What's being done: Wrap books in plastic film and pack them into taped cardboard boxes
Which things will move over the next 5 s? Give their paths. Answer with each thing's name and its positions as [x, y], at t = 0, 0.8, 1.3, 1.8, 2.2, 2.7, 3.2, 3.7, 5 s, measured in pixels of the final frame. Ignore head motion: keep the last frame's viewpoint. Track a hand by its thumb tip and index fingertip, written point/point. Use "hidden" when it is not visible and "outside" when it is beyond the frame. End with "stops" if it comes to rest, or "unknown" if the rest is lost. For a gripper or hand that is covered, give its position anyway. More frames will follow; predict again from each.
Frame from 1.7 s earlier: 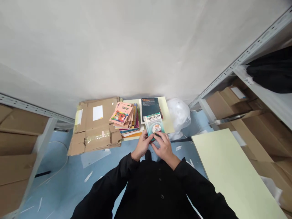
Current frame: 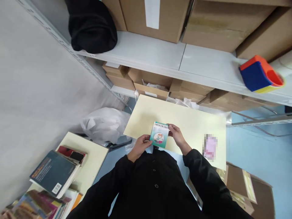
small teal and white book: [159, 134] [159, 131] [157, 125] [163, 127] [164, 127] [167, 131] [162, 125] [155, 122] [143, 103]
left hand: [153, 142]/[152, 139] [150, 132]/[153, 132] [146, 123]/[153, 126] [154, 132]/[155, 129] [154, 133]/[155, 130] [156, 135]/[157, 136] [150, 128]/[153, 126] [147, 128]/[147, 126] [137, 110]/[140, 107]
right hand: [168, 125]/[165, 126] [167, 125]/[165, 119] [168, 122]/[167, 120] [175, 121]/[172, 120] [176, 122]/[173, 120] [172, 123]/[168, 116] [171, 120]/[170, 119] [165, 117]/[164, 116] [144, 107]/[146, 106]

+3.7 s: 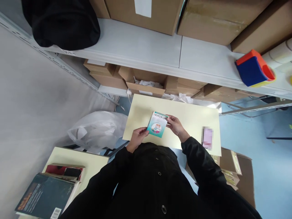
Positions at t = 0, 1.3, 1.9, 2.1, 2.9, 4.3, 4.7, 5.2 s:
small teal and white book: [157, 124] [139, 103] stops
orange and blue tape dispenser: [255, 69] [255, 69] [255, 69] [255, 69] [255, 69] [194, 132] [194, 133] [191, 131]
left hand: [149, 132]/[149, 129] [133, 111]/[135, 108] [133, 108]/[134, 105] [133, 108]/[135, 106] [150, 122]/[148, 121] [164, 141]/[160, 136] [163, 143]/[159, 137] [160, 145]/[158, 140]
right hand: [167, 118]/[165, 117] [141, 108]/[142, 106] [143, 109]/[143, 106] [143, 108]/[143, 105] [235, 94]/[245, 84] [191, 141]/[191, 137] [189, 143]/[191, 137] [186, 140]/[183, 135]

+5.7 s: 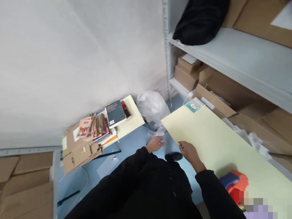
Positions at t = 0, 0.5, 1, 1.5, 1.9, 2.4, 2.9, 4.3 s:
pink picture book: [84, 128] [84, 128] [84, 128] [84, 129] [85, 130] [84, 135] [96, 134] [203, 147]
left hand: [164, 144]/[164, 139] [115, 136]/[116, 134] [75, 139]/[73, 140] [77, 137]/[81, 137] [78, 138]/[81, 139] [77, 145]/[82, 145] [89, 143]/[97, 141] [192, 146]/[190, 144]
right hand: [180, 145]/[177, 144] [134, 135]/[134, 135] [96, 129]/[93, 125] [89, 124]/[89, 120] [91, 123]/[91, 120] [85, 124]/[87, 124] [98, 124]/[102, 123] [225, 149]/[220, 147]

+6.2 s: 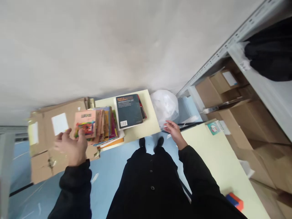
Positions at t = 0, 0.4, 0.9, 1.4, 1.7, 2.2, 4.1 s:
sheet of translucent white plastic film: hidden hidden [164, 114] [167, 112] [168, 111] [169, 113] [190, 116]
left hand: [87, 130]/[77, 127] [159, 118]/[157, 116] [167, 118]/[166, 117] [165, 114]/[165, 114] [158, 109]/[159, 109] [166, 107]/[170, 110] [198, 124]/[193, 118]
right hand: [167, 124]/[166, 122] [174, 116]/[173, 115] [166, 116]/[164, 113] [172, 108]/[172, 109] [179, 107]/[177, 108] [176, 118]/[176, 119] [185, 133]/[179, 131]

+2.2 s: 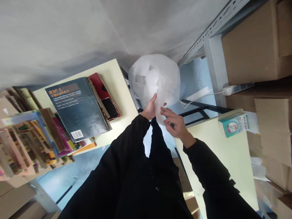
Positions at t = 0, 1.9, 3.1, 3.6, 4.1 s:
sheet of translucent white plastic film: [159, 107] [189, 167] hidden hidden [246, 209]
left hand: [156, 94]/[164, 98] outside/[194, 179] unknown
right hand: [166, 124]/[165, 127] [165, 208]/[150, 202] outside unknown

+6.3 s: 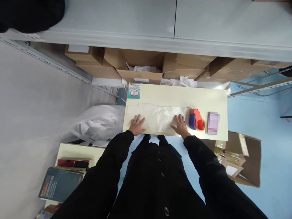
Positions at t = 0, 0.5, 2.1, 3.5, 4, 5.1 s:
small teal and white book: [134, 91] [134, 91] [134, 91] [130, 88] [138, 96] [182, 121]
left hand: [145, 130]/[145, 119] [145, 131]/[144, 119] [140, 126]/[137, 117] unknown
right hand: [172, 126]/[175, 116] [174, 126]/[178, 115] [176, 125]/[179, 116] [137, 93]/[138, 94] [147, 105]/[148, 102] [183, 128]/[182, 124]

